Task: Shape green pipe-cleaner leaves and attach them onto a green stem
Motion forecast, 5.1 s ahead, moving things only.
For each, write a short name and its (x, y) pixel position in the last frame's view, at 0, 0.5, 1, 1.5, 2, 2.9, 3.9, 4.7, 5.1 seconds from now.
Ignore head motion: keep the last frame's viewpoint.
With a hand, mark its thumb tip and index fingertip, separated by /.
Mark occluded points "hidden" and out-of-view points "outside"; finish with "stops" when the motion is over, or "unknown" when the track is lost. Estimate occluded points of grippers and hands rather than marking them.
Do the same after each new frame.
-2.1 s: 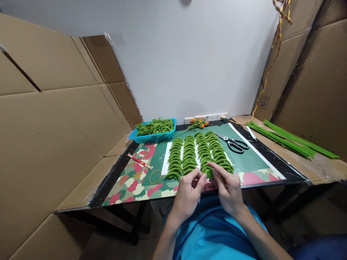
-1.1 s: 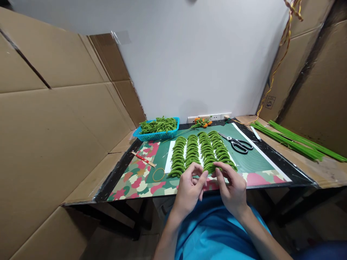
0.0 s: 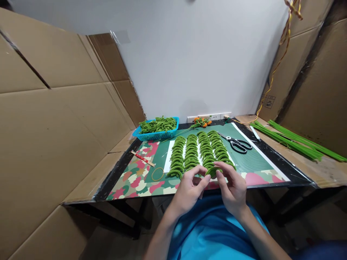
curved green pipe-cleaner leaf: (214, 170) (193, 124) (192, 128) (185, 130) (184, 133) (180, 137) stops
left hand: (212, 176)/(209, 178) (191, 126)/(191, 126) (189, 128)/(188, 128) (189, 130)/(189, 130) (195, 127)/(193, 131) (164, 128)/(167, 125) (174, 136)/(176, 136) (164, 159)/(163, 158) (165, 163)/(159, 164)
right hand: (218, 172)/(215, 164) (220, 175)/(212, 166) (220, 169)/(209, 170) (217, 167)/(207, 172) (217, 168)/(208, 173) (224, 139)/(220, 150) (223, 132)/(222, 132) (228, 132)/(228, 133) (231, 128)/(228, 129)

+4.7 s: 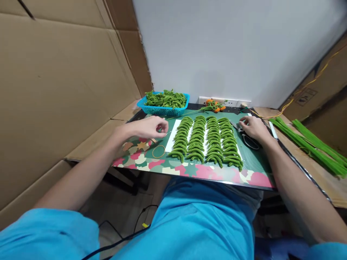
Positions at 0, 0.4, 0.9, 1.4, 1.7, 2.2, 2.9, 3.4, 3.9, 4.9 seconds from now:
yellow rubber band: (158, 152) (157, 145) (181, 110) (167, 103) (162, 103) (168, 102) (172, 110) (169, 109) (177, 112) (183, 110)
left hand: (165, 136)/(164, 135) (165, 141)/(158, 140) (181, 100)/(180, 99) (174, 99)/(164, 98) (170, 94)/(169, 96) (174, 96)/(175, 96) (186, 120)/(179, 116) (179, 108)/(173, 112) (186, 116)/(180, 115) (186, 115)/(187, 111)
right hand: (240, 122)/(238, 123) (244, 118)/(241, 119) (242, 117)/(238, 118) (240, 119)/(237, 119) (242, 118)/(238, 119) (244, 117)/(240, 119) (246, 117)/(241, 119) (245, 117)/(241, 119) (216, 108)/(216, 114) (184, 113)/(184, 116)

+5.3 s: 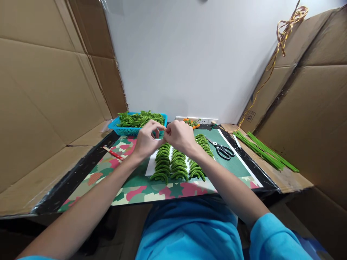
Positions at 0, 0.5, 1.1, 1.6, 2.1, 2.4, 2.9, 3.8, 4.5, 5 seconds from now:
yellow rubber band: (164, 133) (163, 133) (164, 132) (162, 133) (161, 129) (162, 130) (164, 131) (168, 136) (171, 141) (172, 142)
left hand: (167, 136)/(166, 132) (168, 139)/(165, 134) (171, 136)/(164, 133) (166, 133)/(163, 129) (170, 132)/(164, 121) (170, 136)/(165, 123) (171, 138)/(166, 125) (175, 146)/(173, 126) (176, 147)/(176, 130) (177, 148)/(179, 133)
right hand: (166, 134)/(166, 136) (167, 133)/(167, 134) (169, 131)/(168, 133) (165, 130)/(168, 135) (246, 140)/(248, 143) (252, 151)/(254, 153) (253, 155)/(253, 157) (172, 132)/(179, 134) (167, 137)/(169, 140) (168, 140)/(168, 139)

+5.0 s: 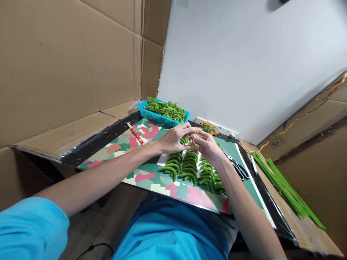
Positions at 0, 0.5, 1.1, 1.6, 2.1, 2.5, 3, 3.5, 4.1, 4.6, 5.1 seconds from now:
yellow rubber band: (194, 139) (192, 137) (192, 137) (191, 139) (192, 139) (191, 139) (191, 136) (190, 136) (192, 131) (189, 129) (189, 130)
left hand: (196, 147)/(202, 132) (193, 142)/(201, 131) (193, 143)/(201, 127) (193, 148)/(201, 129) (192, 148)/(201, 130) (191, 148)/(198, 127) (190, 144)/(198, 125) (190, 146)/(195, 126) (193, 139)/(195, 122) (183, 135)/(191, 114) (184, 134)/(193, 119)
right hand: (193, 135)/(191, 134) (190, 137)/(192, 136) (191, 132)/(193, 137) (189, 141)/(192, 134) (190, 141)/(192, 139) (188, 141)/(190, 137) (192, 140)/(191, 135) (192, 137)/(191, 135) (196, 131)/(200, 128) (197, 137)/(196, 136) (195, 141)/(190, 144)

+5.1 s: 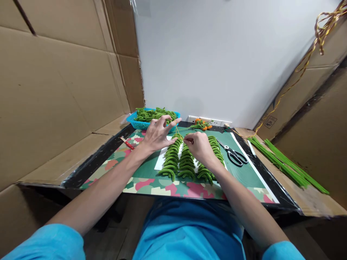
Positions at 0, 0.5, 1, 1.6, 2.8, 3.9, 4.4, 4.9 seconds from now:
yellow rubber band: (178, 131) (174, 132) (178, 134) (179, 135) (179, 134) (183, 138) (181, 137) (181, 135)
left hand: (175, 136)/(180, 120) (172, 135)/(175, 115) (182, 141)/(182, 117) (183, 143)/(185, 121) (184, 140)/(184, 118) (185, 146)/(188, 122) (181, 146)/(188, 122) (181, 143)/(186, 120)
right hand: (186, 141)/(182, 144) (179, 144)/(181, 150) (181, 139)/(180, 144) (178, 140)/(178, 143) (180, 138)/(179, 140) (184, 142)/(175, 140) (176, 142)/(175, 139) (177, 139)/(180, 139)

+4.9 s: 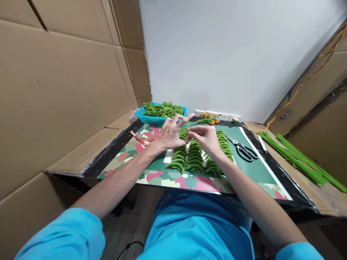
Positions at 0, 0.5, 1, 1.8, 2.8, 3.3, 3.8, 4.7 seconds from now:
yellow rubber band: (189, 128) (188, 127) (189, 128) (178, 123) (178, 127) (179, 127) (186, 126) (189, 129)
left hand: (189, 136)/(194, 113) (188, 135)/(192, 111) (186, 133)/(191, 111) (170, 123)/(170, 103) (174, 127)/(176, 106) (176, 128)/(176, 107) (184, 129)/(192, 110) (192, 136)/(195, 115)
right hand: (185, 132)/(187, 132) (191, 133)/(188, 135) (192, 133)/(192, 134) (192, 136)/(193, 142) (188, 140)/(189, 145) (189, 139)/(190, 144) (189, 132)/(188, 134) (193, 127)/(192, 129)

